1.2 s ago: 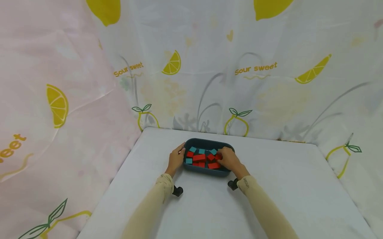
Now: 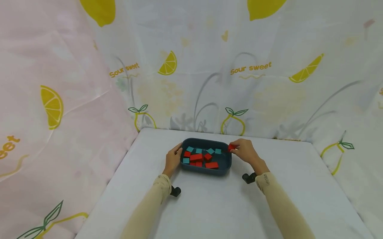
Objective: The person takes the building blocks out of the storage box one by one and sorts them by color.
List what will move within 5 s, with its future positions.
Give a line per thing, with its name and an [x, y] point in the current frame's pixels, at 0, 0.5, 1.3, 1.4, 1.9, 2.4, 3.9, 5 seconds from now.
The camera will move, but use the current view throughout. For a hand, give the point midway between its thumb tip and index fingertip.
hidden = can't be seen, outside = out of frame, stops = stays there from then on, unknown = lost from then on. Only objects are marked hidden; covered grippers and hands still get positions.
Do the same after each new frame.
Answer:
red cube block: [231, 148] [239, 156] [239, 160] stops
red cube block: [208, 157] [208, 157] [208, 157] [208, 157] [208, 157] [208, 157] [208, 156] [240, 152]
right hand: [227, 148] [235, 155] [235, 160] [235, 160] [225, 145] [207, 151] [203, 156] [236, 152]

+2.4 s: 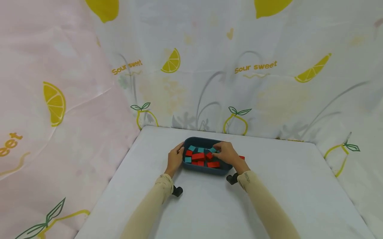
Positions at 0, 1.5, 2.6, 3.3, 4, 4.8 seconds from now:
red cube block: [209, 156] [210, 155] [243, 152] [249, 159] stops
right hand: [209, 151] [205, 155] [238, 152] [245, 160] [243, 161] [221, 148]

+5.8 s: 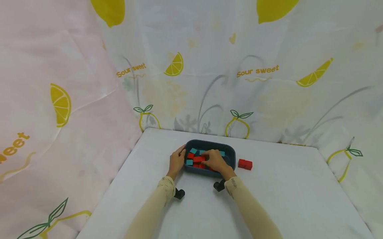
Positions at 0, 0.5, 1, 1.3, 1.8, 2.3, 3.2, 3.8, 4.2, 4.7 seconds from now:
thick long red block: [199, 159] [202, 157] [212, 149] [225, 146] [248, 153] [261, 160] [260, 167] stops
right hand: [197, 159] [200, 157] [212, 149] [224, 146] [248, 152] [261, 161] [259, 169] [252, 158] [227, 155] [211, 164]

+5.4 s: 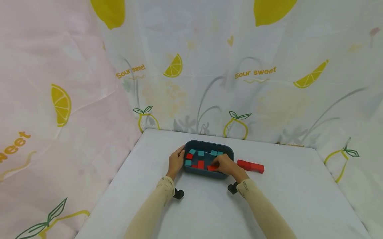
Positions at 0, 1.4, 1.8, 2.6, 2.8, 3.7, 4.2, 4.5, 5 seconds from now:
flat long red block: [214, 168] [253, 157] [271, 165] [270, 171] stops
right hand: [209, 168] [251, 159] [268, 167] [267, 173] [267, 173] [239, 155] [209, 156] [200, 160] [197, 166]

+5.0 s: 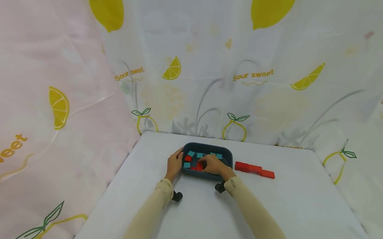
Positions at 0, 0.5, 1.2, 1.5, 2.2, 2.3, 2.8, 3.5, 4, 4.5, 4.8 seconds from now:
flat long red block: [200, 166] [201, 166] [215, 156] [218, 157] [221, 161] [221, 162] [220, 161] [225, 158] [244, 158] [267, 163] [276, 168]
right hand: [196, 168] [196, 167] [210, 157] [212, 158] [212, 162] [212, 165] [213, 163] [219, 160] [239, 160] [263, 167] [274, 173]

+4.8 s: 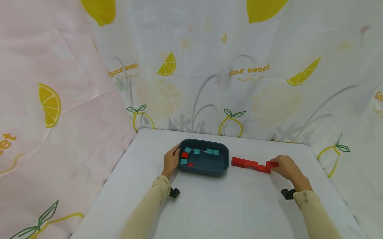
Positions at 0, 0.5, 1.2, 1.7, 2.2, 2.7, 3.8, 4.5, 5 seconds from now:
flat long red block: [272, 164] [277, 170] stops
red cube block: [185, 155] [185, 155] [185, 155] [185, 155] [185, 155] [185, 155] [185, 155] [193, 152] [215, 151]
right hand: [269, 168] [274, 172] [273, 173] [249, 155] [198, 151] [180, 155] [181, 157] [188, 153] [209, 151]

